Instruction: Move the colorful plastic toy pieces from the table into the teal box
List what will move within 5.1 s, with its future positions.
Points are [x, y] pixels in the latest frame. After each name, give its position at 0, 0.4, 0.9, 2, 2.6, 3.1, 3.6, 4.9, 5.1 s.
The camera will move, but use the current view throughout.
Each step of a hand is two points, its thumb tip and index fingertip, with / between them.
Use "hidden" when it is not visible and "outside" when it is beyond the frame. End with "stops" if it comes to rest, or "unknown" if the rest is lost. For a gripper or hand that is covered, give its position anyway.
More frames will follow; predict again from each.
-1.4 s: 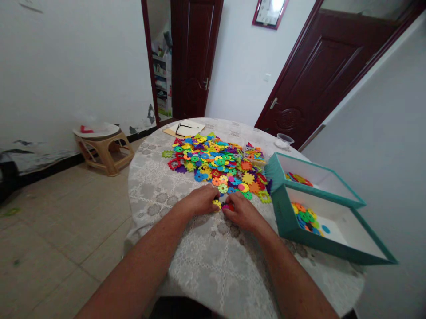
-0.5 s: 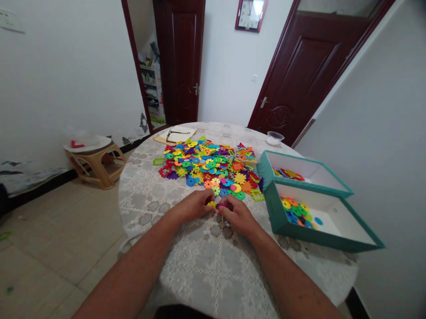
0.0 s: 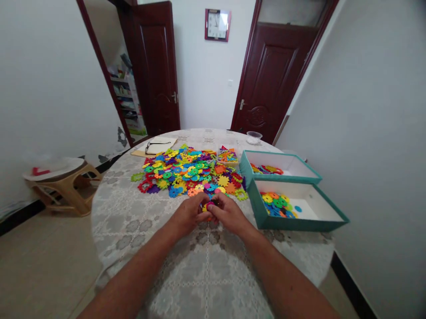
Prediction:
bunch of small yellow and magenta discs: [208, 206] [251, 180] hidden hidden hidden hidden hidden hidden hidden
bunch of orange, blue and green gears: hidden hidden hidden hidden [222, 200] [218, 204] [224, 208] [262, 183] [267, 192]
left hand: [210, 214]/[208, 206] [206, 200]/[204, 196] [196, 201]/[199, 194] [208, 213]/[209, 205] [211, 219]/[214, 206] [211, 221]/[214, 207] [213, 230]/[211, 213] [208, 222]/[207, 212] [207, 222]/[207, 214]
right hand: [207, 206]/[210, 206] [252, 182]/[249, 181] [259, 186]/[252, 180] [224, 202]/[225, 197] [222, 204]/[224, 199] [216, 203]/[213, 196] [226, 208]/[221, 203] [260, 185]/[261, 180] [274, 187]/[276, 181]

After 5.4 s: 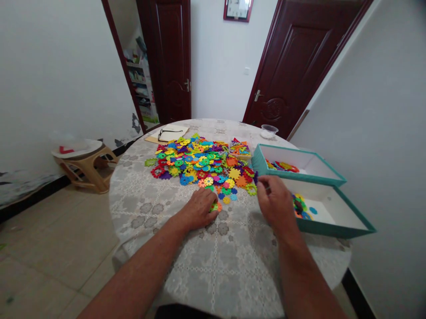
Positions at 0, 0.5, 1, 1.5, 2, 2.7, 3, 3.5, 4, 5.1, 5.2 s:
bunch of lime and orange gears: [216, 207] [216, 207] [213, 209] [209, 208] [201, 191] [208, 197] [213, 199] [220, 204] [271, 180] hidden hidden
left hand: [217, 211]/[217, 205] [216, 211]/[218, 204] [216, 211]/[216, 204] [217, 210]/[218, 205] [206, 192]/[210, 192] [215, 194]/[213, 195] [213, 194]/[215, 194] [215, 205]/[226, 199] [204, 188]/[209, 178] [215, 205]/[221, 194] [216, 207]/[222, 197]
right hand: [261, 185]/[258, 180] [235, 198]/[235, 196] [236, 199]/[235, 196] [238, 199]/[237, 196] [229, 201]/[227, 199] [223, 196]/[226, 195] [221, 192]/[218, 195] [221, 195]/[220, 194] [259, 184]/[255, 175] [226, 195]/[225, 182] [226, 195]/[224, 183]

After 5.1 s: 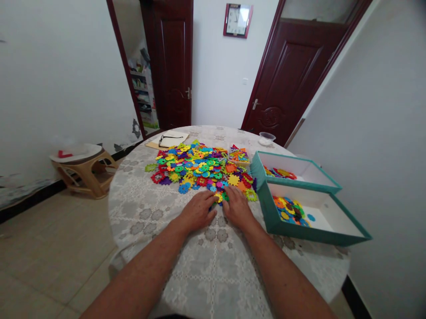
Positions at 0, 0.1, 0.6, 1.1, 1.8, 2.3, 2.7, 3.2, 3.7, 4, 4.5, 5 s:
bunch of yellow gears: [219, 197] [220, 197] [223, 207] [222, 208] [222, 203] [221, 201] [229, 197] [219, 203] [223, 203] [250, 186] [277, 209] [277, 209]
left hand: [214, 212]/[220, 201] [215, 214]/[221, 203] [215, 213]/[217, 205] [216, 214]/[217, 205] [211, 210]/[218, 203] [210, 204]/[215, 200] [211, 203]/[215, 200] [216, 202]/[217, 199] [215, 201]/[217, 201] [213, 207]/[214, 203] [207, 213]/[209, 207] [208, 204]/[211, 201]
right hand: [225, 201]/[224, 188] [225, 201]/[223, 189] [236, 200]/[230, 194] [229, 215]/[231, 214] [235, 201]/[237, 204] [226, 205]/[224, 203] [234, 198]/[231, 193] [221, 204]/[221, 203] [224, 202]/[224, 200] [248, 190]/[247, 182] [294, 190]/[292, 180] [236, 221]/[236, 218]

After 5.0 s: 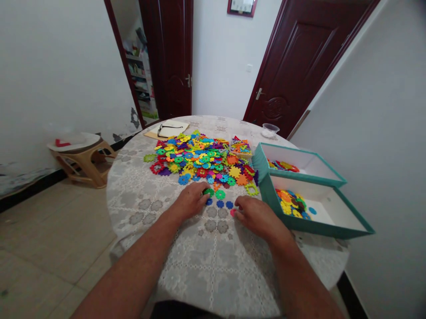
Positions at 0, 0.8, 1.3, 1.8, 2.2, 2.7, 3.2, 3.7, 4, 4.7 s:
bunch of green, blue and pink discs: [224, 205] [220, 203] [219, 202] [216, 200] [214, 199] [216, 194] [221, 201] [242, 188] [287, 180] hidden
left hand: [208, 196]/[211, 193] [207, 205]/[209, 199] [208, 203]/[212, 200] [206, 198]/[211, 196] [206, 200]/[212, 197] [211, 196]/[215, 193] [215, 202]/[225, 200] [205, 191]/[213, 190] [209, 197]/[215, 192] [215, 200]/[219, 190]
right hand: [237, 213]/[236, 210] [232, 204]/[231, 205] [229, 206]/[227, 204] [221, 207]/[217, 204] [221, 206]/[216, 202] [220, 201]/[219, 198] [222, 190]/[217, 194] [234, 188]/[232, 183] [284, 179]/[279, 173] [224, 198]/[221, 192]

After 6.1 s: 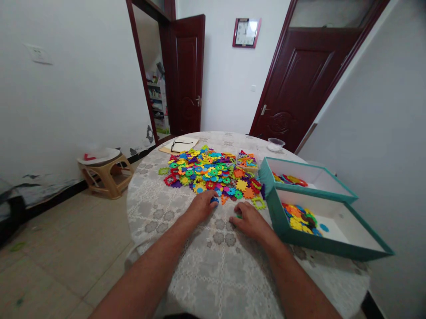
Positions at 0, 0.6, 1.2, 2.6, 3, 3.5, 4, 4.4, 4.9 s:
green round gear: [236, 217] [240, 221] [242, 222] [281, 192] hidden hidden hidden hidden hidden
small blue disc: [214, 199] [218, 194] [220, 195] [279, 190] hidden hidden hidden hidden hidden
bunch of green and blue gears: hidden [235, 192] [235, 192] [235, 192] [235, 192] [235, 192] [235, 192] [235, 202] [232, 207]
left hand: [215, 203]/[219, 198] [218, 198]/[220, 194] [219, 200]/[221, 195] [214, 204]/[219, 204] [213, 203]/[219, 200] [230, 198]/[231, 186] [238, 202]/[239, 195] [229, 218]/[233, 211] [229, 212]/[228, 206]
right hand: [234, 218]/[235, 214] [241, 226]/[240, 221] [241, 227]/[236, 223] [283, 192]/[278, 187] [284, 193]/[279, 190] [233, 212]/[233, 215] [245, 205]/[244, 207] [241, 208]/[240, 202] [237, 207]/[238, 204]

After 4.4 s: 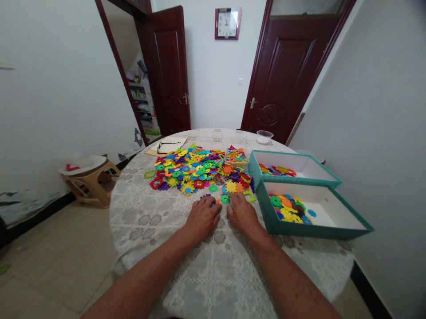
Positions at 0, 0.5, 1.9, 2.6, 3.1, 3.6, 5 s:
bunch of green and blue gears: [224, 199] [222, 204] [210, 213] [266, 182] [274, 181] [271, 189] hidden
purple toothed frame piece: [206, 197] hidden [208, 224] [201, 201] [203, 199] [202, 199] [206, 201]
left hand: [218, 216]/[223, 209] [217, 210]/[217, 204] [218, 216]/[220, 195] [202, 196]/[207, 191] [207, 199]/[209, 192] [205, 194]/[206, 190] [206, 207]/[206, 196]
right hand: [230, 205]/[229, 199] [226, 204]/[228, 200] [208, 215]/[214, 218] [266, 185]/[264, 178] [274, 182]/[274, 178] [278, 184]/[278, 178] [230, 197]/[232, 199]

